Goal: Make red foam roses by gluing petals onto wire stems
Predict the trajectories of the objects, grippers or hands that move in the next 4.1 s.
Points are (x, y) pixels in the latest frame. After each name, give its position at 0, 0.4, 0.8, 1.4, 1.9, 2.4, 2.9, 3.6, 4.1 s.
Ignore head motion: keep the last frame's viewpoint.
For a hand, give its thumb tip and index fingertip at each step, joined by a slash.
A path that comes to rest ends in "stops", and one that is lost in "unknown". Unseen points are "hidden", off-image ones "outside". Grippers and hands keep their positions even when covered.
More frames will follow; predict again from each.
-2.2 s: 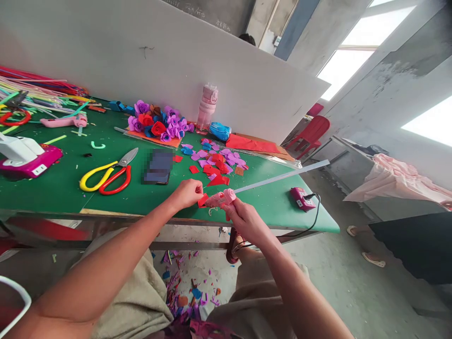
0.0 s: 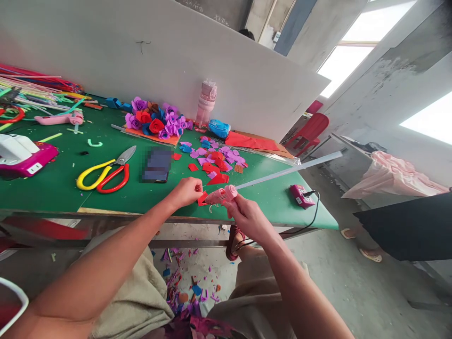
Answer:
pink hot glue gun: (224, 195) (220, 196) (227, 195) (228, 195) (251, 193) (258, 189) (267, 191) stops
red foam rose on wire stem: (202, 199) (202, 198) (203, 198) (204, 199) (203, 196) (207, 185) (209, 182) (215, 158) (220, 162)
left hand: (201, 194)/(201, 196) (201, 194)/(201, 197) (200, 193)/(201, 196) (200, 193)/(201, 196) (205, 191)/(201, 191) (209, 179)/(202, 180) (211, 177)/(206, 179) (209, 172)/(206, 174) (216, 176)/(212, 178)
right hand: (227, 202)/(227, 211) (223, 203)/(224, 210) (230, 201)/(231, 210) (231, 202)/(231, 208) (258, 193)/(251, 204) (260, 181)/(262, 187) (214, 180)/(212, 188) (246, 164)/(236, 164) (242, 168)/(230, 171)

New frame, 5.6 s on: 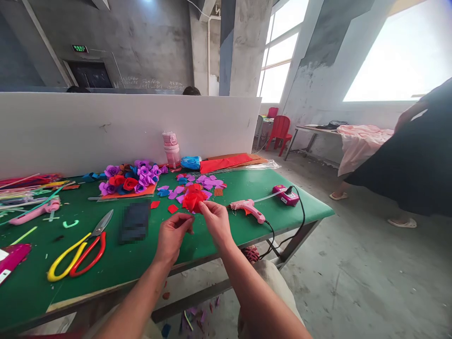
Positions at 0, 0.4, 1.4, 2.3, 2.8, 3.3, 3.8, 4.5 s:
red foam rose on wire stem: (191, 202) (191, 202) (193, 203) (190, 204) (191, 203) (187, 202) (188, 200) (169, 223)
left hand: (196, 219)/(194, 220) (196, 219)/(194, 220) (196, 219)/(194, 221) (192, 218)/(192, 222) (193, 218)/(192, 222) (192, 216)/(192, 220) (179, 213)/(182, 213) (167, 212)/(169, 216)
right hand: (200, 202)/(194, 213) (199, 202)/(192, 209) (200, 203)/(192, 208) (198, 203)/(188, 206) (199, 203)/(189, 206) (188, 214)/(188, 207) (187, 214)/(190, 206) (173, 238)/(170, 229)

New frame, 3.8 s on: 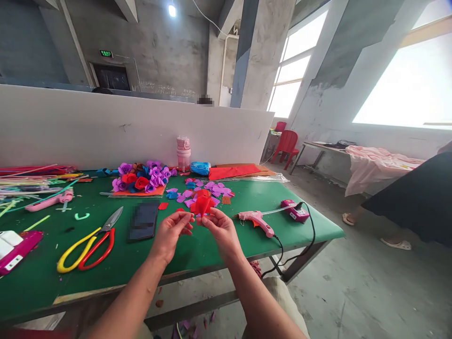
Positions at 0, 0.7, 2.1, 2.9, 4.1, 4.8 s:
red foam rose on wire stem: (202, 204) (183, 226) (195, 212) (198, 210) stops
left hand: (193, 216)/(194, 217) (182, 214)/(182, 218) (194, 219)/(193, 216) (199, 223)/(200, 223) (202, 220)/(195, 223) (199, 219)/(194, 223)
right hand: (202, 218)/(203, 211) (186, 241)/(183, 231) (197, 228)/(197, 215) (201, 224)/(201, 212) (201, 222)/(198, 212) (200, 222)/(202, 213)

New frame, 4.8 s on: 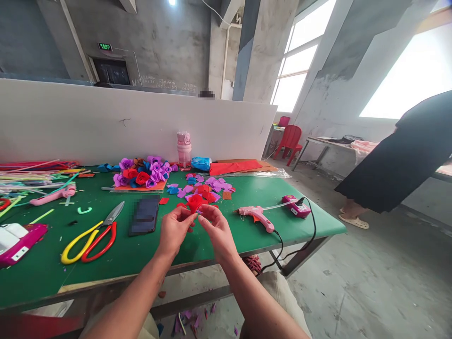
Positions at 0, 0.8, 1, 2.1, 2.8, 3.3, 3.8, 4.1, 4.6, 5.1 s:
red foam rose on wire stem: (195, 202) (209, 202) (203, 206) (176, 280) (201, 295) (199, 255) (203, 246) (202, 248) (197, 250) (192, 253)
left hand: (198, 213)/(193, 218) (198, 221)/(197, 216) (184, 226)/(183, 220) (194, 279)/(193, 272) (258, 264)/(267, 283) (187, 258)/(187, 261) (180, 251)/(190, 253) (186, 255)/(195, 257) (189, 259)/(192, 261) (183, 258)/(182, 263)
right hand: (199, 217)/(201, 208) (206, 211)/(202, 212) (201, 216)/(197, 217) (196, 337)/(186, 327) (217, 335)/(208, 329) (203, 279)/(195, 283) (199, 266)/(194, 264) (208, 257)/(202, 255) (210, 257)/(201, 254) (212, 256)/(202, 250)

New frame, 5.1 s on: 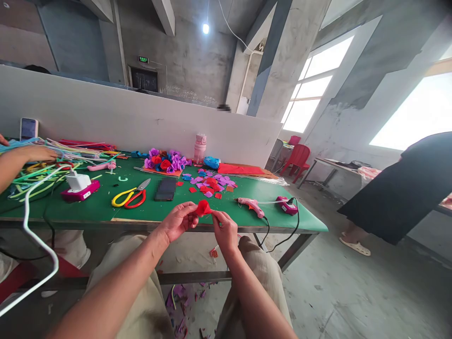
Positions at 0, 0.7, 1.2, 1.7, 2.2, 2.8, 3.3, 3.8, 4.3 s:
red foam rose on wire stem: (203, 208) (206, 204) (199, 195) (204, 196) (213, 199) (211, 199) (196, 189) (220, 172) (211, 173)
left hand: (198, 205)/(196, 210) (211, 217)/(210, 215) (205, 209)/(205, 211) (210, 211)/(209, 213) (217, 214)/(216, 219) (216, 215)/(214, 219) (205, 204)/(205, 205) (293, 266)/(292, 271) (306, 304)/(294, 286)
right hand: (215, 215)/(208, 212) (206, 217)/(203, 220) (201, 218)/(199, 222) (210, 210)/(207, 207) (214, 207)/(209, 209) (213, 207)/(206, 208) (202, 216)/(199, 221) (216, 192)/(212, 193) (212, 193)/(209, 195)

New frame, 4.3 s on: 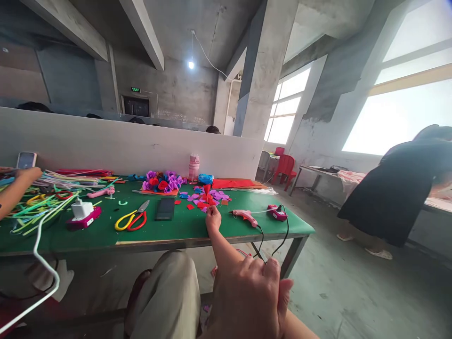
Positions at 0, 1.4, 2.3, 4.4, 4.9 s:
left hand: (288, 287)/(282, 278) (295, 297)/(287, 295) (211, 211)/(213, 214) unknown

